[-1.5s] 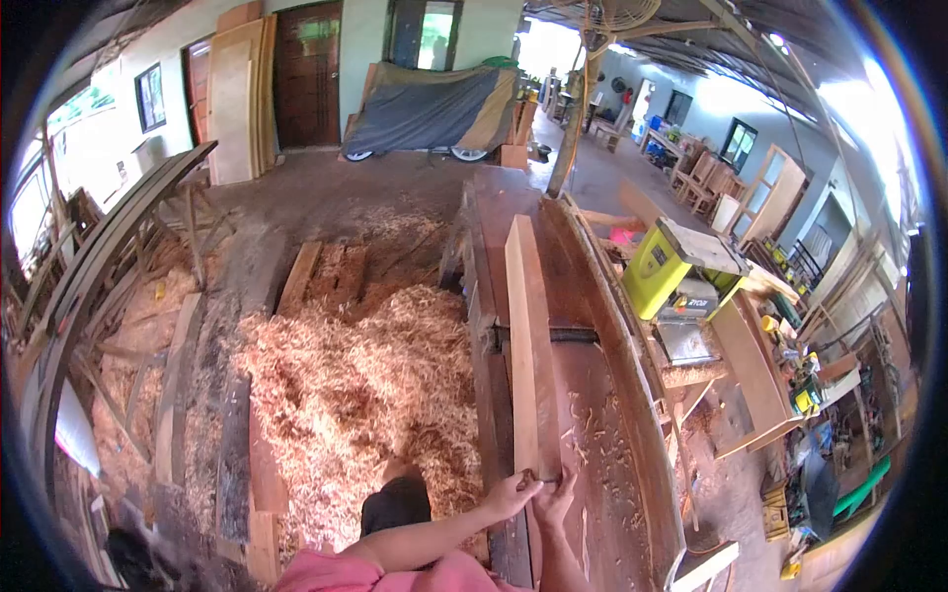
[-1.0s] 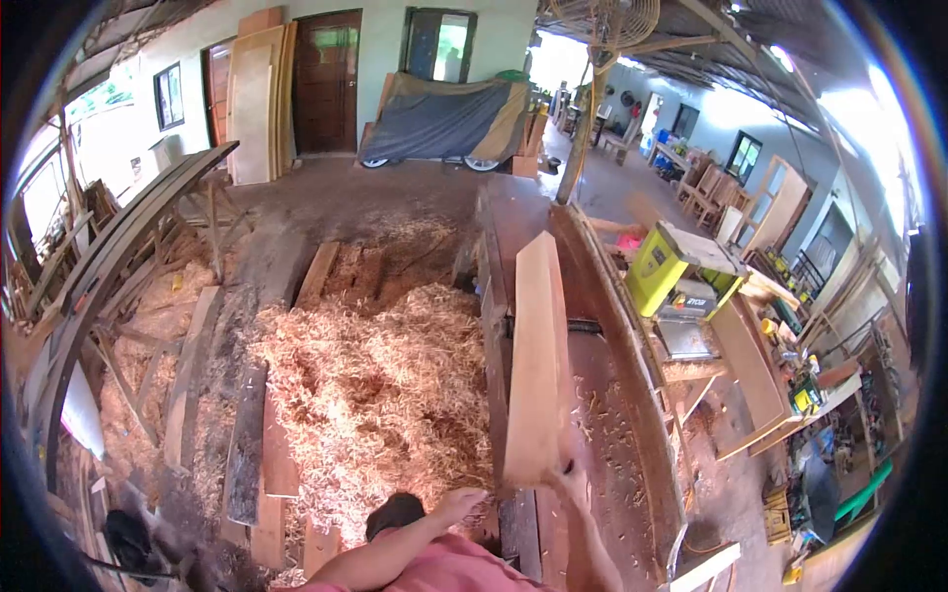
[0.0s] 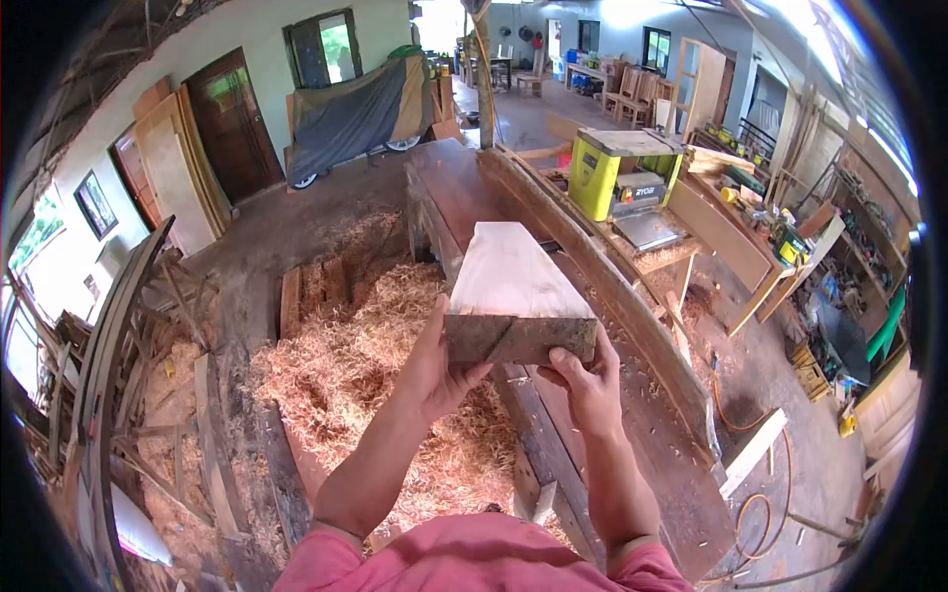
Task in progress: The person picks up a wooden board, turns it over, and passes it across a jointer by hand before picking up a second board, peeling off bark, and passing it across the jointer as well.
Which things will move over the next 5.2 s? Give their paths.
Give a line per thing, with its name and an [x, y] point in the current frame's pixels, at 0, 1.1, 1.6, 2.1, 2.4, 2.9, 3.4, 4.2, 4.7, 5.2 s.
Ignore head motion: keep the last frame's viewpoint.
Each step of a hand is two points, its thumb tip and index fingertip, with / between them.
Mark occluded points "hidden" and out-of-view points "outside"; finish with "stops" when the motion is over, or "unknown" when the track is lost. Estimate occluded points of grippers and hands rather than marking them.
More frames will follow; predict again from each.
wooden board: [514, 284] [512, 347] [537, 389] [572, 401] [573, 400] [546, 350] [503, 281] [455, 211] [448, 200] [502, 283]
left hand: [436, 294]/[481, 310] [497, 479]/[501, 477] [517, 521]/[519, 523] [630, 492]/[580, 469] [627, 491]/[577, 467] [599, 427]/[562, 418] [555, 428]/[535, 411] [549, 425]/[536, 407] stops
right hand: [555, 346]/[568, 309] [538, 487]/[549, 483] [561, 526]/[561, 522] [624, 561]/[647, 532] [624, 562]/[645, 525] [606, 499]/[623, 464] [558, 377]/[567, 345] [481, 245]/[489, 235] [474, 235]/[483, 225] [565, 386]/[576, 353]

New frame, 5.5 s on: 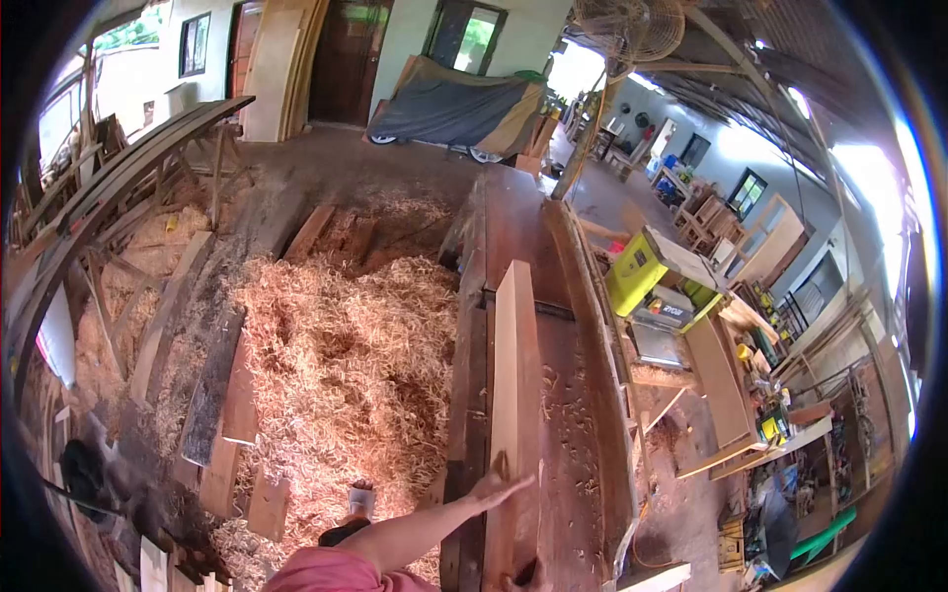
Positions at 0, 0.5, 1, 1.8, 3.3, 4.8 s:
wooden board: [517, 407] [518, 411] [514, 316] [517, 245] [520, 438] [518, 384]
left hand: [528, 480]/[505, 455] [532, 482]/[500, 452] [491, 412]/[479, 402] [493, 425]/[484, 402] [493, 438]/[487, 418] [489, 437]/[496, 409]
right hand: [506, 573]/[532, 552] [505, 569]/[531, 551] [513, 427]/[530, 415] [510, 286]/[522, 286] outside/[532, 589] [514, 525]/[540, 510]

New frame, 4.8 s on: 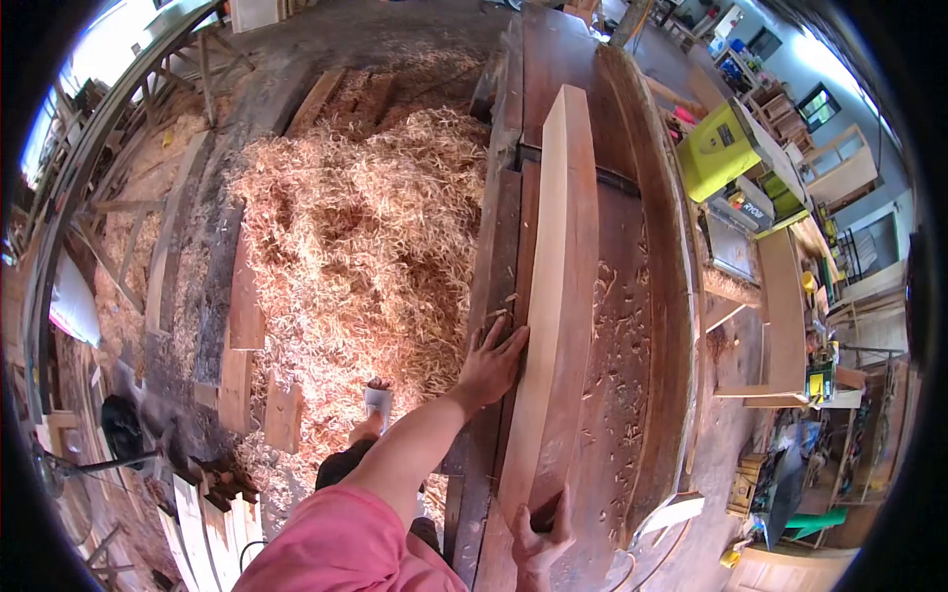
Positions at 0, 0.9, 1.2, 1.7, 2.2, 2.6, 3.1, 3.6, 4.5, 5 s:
wooden board: [560, 296] [573, 162] [579, 131] [573, 95] [555, 78] [550, 61] [566, 150] [561, 431] outside outside
left hand: [513, 364]/[525, 327] [519, 356]/[528, 327] [520, 355]/[530, 325] [520, 360]/[531, 335] [519, 366]/[532, 339] [521, 362]/[529, 333] [523, 357]/[527, 332] [497, 544]/[494, 513] outside outside
right hand: [523, 511]/[563, 490] [559, 286]/[588, 276] [564, 231]/[591, 223] [561, 164]/[581, 167] [554, 120]/[577, 124] [548, 104]/[566, 109] [559, 311]/[591, 293] outside outside outside

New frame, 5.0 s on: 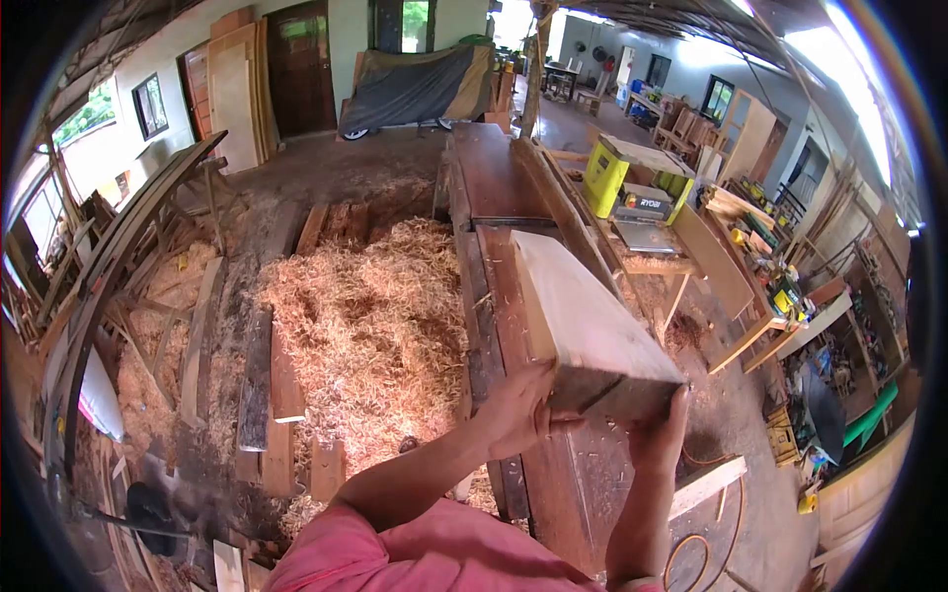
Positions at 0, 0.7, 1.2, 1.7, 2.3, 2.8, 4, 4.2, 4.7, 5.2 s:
wooden board: [584, 317] [532, 350] [516, 365] [549, 361] [593, 298] [536, 353] [534, 317] [532, 300] [516, 311] [491, 351]
left hand: [544, 361]/[576, 365] [500, 485]/[477, 456] [471, 463]/[481, 480] [502, 448]/[520, 457] [502, 316]/[558, 336] [496, 449]/[489, 449] [548, 337]/[511, 313] [544, 323]/[508, 299] [513, 349]/[486, 311] [400, 374]/[427, 341]
right hand: [682, 393]/[652, 368] [515, 505]/[513, 507] [515, 495]/[505, 488] [580, 462]/[578, 443] [694, 342]/[629, 331] [543, 494]/[558, 475] [547, 476]/[572, 448] [543, 452]/[568, 427] [474, 459]/[502, 433] [553, 427]/[571, 396]

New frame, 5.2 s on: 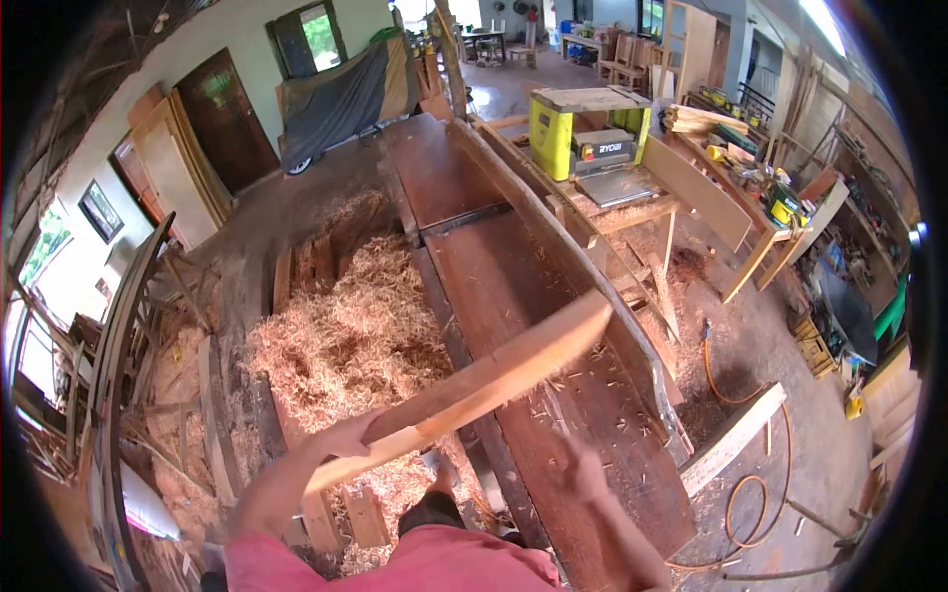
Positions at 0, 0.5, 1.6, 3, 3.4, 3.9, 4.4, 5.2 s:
wooden board: [459, 397] [455, 384] [490, 372] [463, 318] [449, 294] [441, 275] [424, 251] [416, 221]
left hand: [370, 450]/[387, 407] [412, 356]/[419, 337] [524, 425]/[495, 401] [492, 353]/[469, 340] [473, 317]/[457, 314] [460, 281]/[450, 290] [463, 332]/[453, 316] [469, 341]/[454, 318]
right hand: [544, 469]/[558, 430] [597, 494]/[622, 473] [561, 533]/[584, 501] [529, 463]/[550, 426] [513, 423]/[531, 387] [491, 374]/[510, 342] [466, 322]/[481, 295] [444, 263]/[458, 244]

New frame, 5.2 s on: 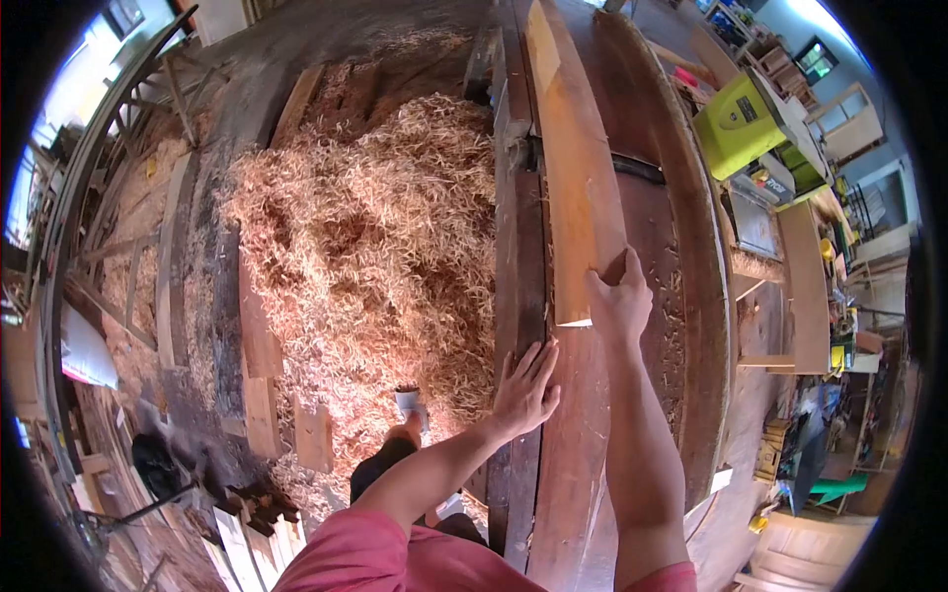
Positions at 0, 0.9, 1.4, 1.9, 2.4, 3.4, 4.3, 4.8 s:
wooden board: [578, 160] [569, 78] [562, 59] [556, 42] [574, 205] [555, 590] hidden hidden
left hand: [557, 388]/[553, 345] [560, 384]/[559, 352] [560, 387]/[561, 356] [562, 385]/[562, 351] [514, 341]/[531, 335] outside unknown
right hand: [595, 273]/[627, 247] [577, 131]/[591, 138] [567, 97]/[582, 101] [566, 98]/[582, 103] [605, 391]/[593, 378] outside unknown

